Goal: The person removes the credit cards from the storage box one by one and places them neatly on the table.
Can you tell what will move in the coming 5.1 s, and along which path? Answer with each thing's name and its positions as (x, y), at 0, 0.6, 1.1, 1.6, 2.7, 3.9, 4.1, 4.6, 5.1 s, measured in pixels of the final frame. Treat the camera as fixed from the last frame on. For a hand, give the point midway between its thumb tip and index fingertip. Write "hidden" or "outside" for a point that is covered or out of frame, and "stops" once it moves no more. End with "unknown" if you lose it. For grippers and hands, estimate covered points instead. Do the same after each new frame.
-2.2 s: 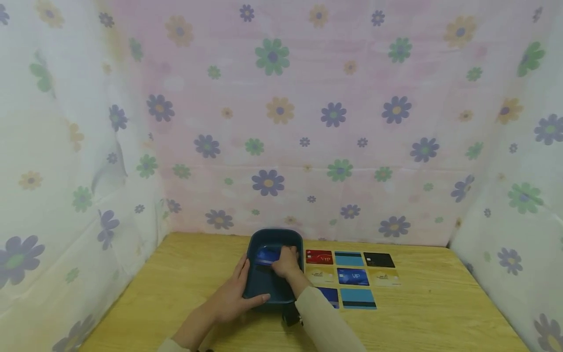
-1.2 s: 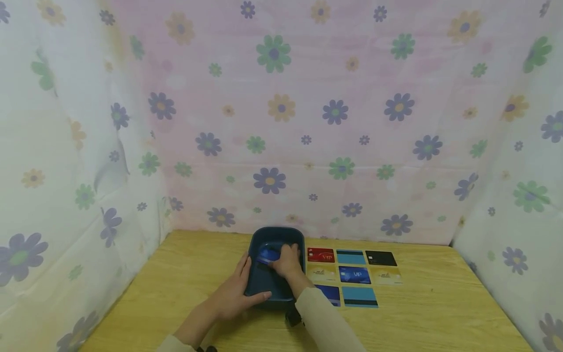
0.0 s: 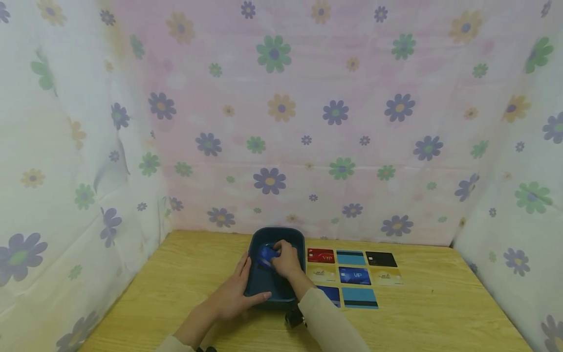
blue credit card: (271, 256) (271, 254) (273, 252) (273, 249) (292, 253) (328, 261) (333, 262) (348, 270) (368, 276)
right hand: (268, 254) (270, 249) (270, 249) (270, 245) (290, 245) (323, 255) (329, 257) (343, 264) (362, 270)

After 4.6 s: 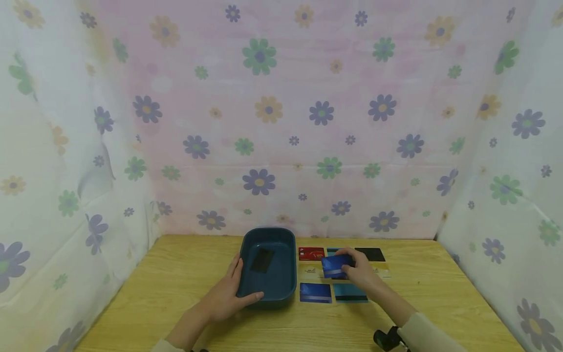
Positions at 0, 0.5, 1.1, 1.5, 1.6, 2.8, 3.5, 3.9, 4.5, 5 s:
blue credit card: (338, 266) (357, 271) (382, 285) (385, 289) stops
right hand: (333, 261) (352, 266) (376, 278) (378, 283) (377, 285) (378, 287) (370, 279) (347, 272) (316, 268) (293, 265)

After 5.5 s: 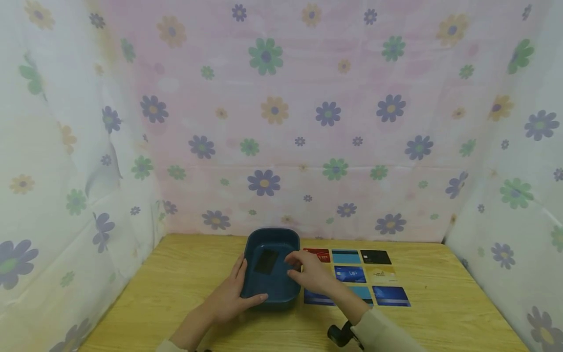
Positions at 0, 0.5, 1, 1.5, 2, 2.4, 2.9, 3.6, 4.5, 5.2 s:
right hand: (280, 268) (262, 262) (263, 252) (263, 255) (264, 258) (264, 256) (264, 253) (264, 253) (264, 250) (269, 244)

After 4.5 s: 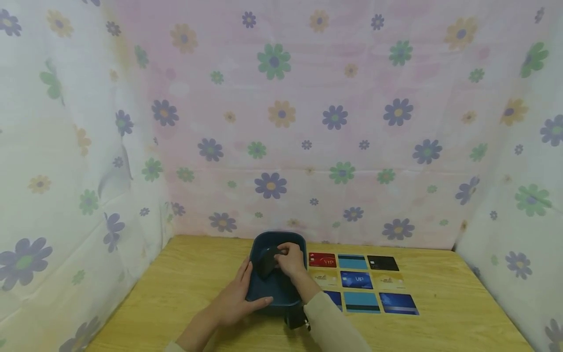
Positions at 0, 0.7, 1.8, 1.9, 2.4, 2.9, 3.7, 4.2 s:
black credit card: (269, 262) (272, 255) (310, 260) (312, 261) (319, 263) (334, 273) (371, 328) (367, 329)
right hand: (270, 253) (275, 247) (311, 254) (313, 256) (322, 260) (339, 270) (372, 321) (368, 323)

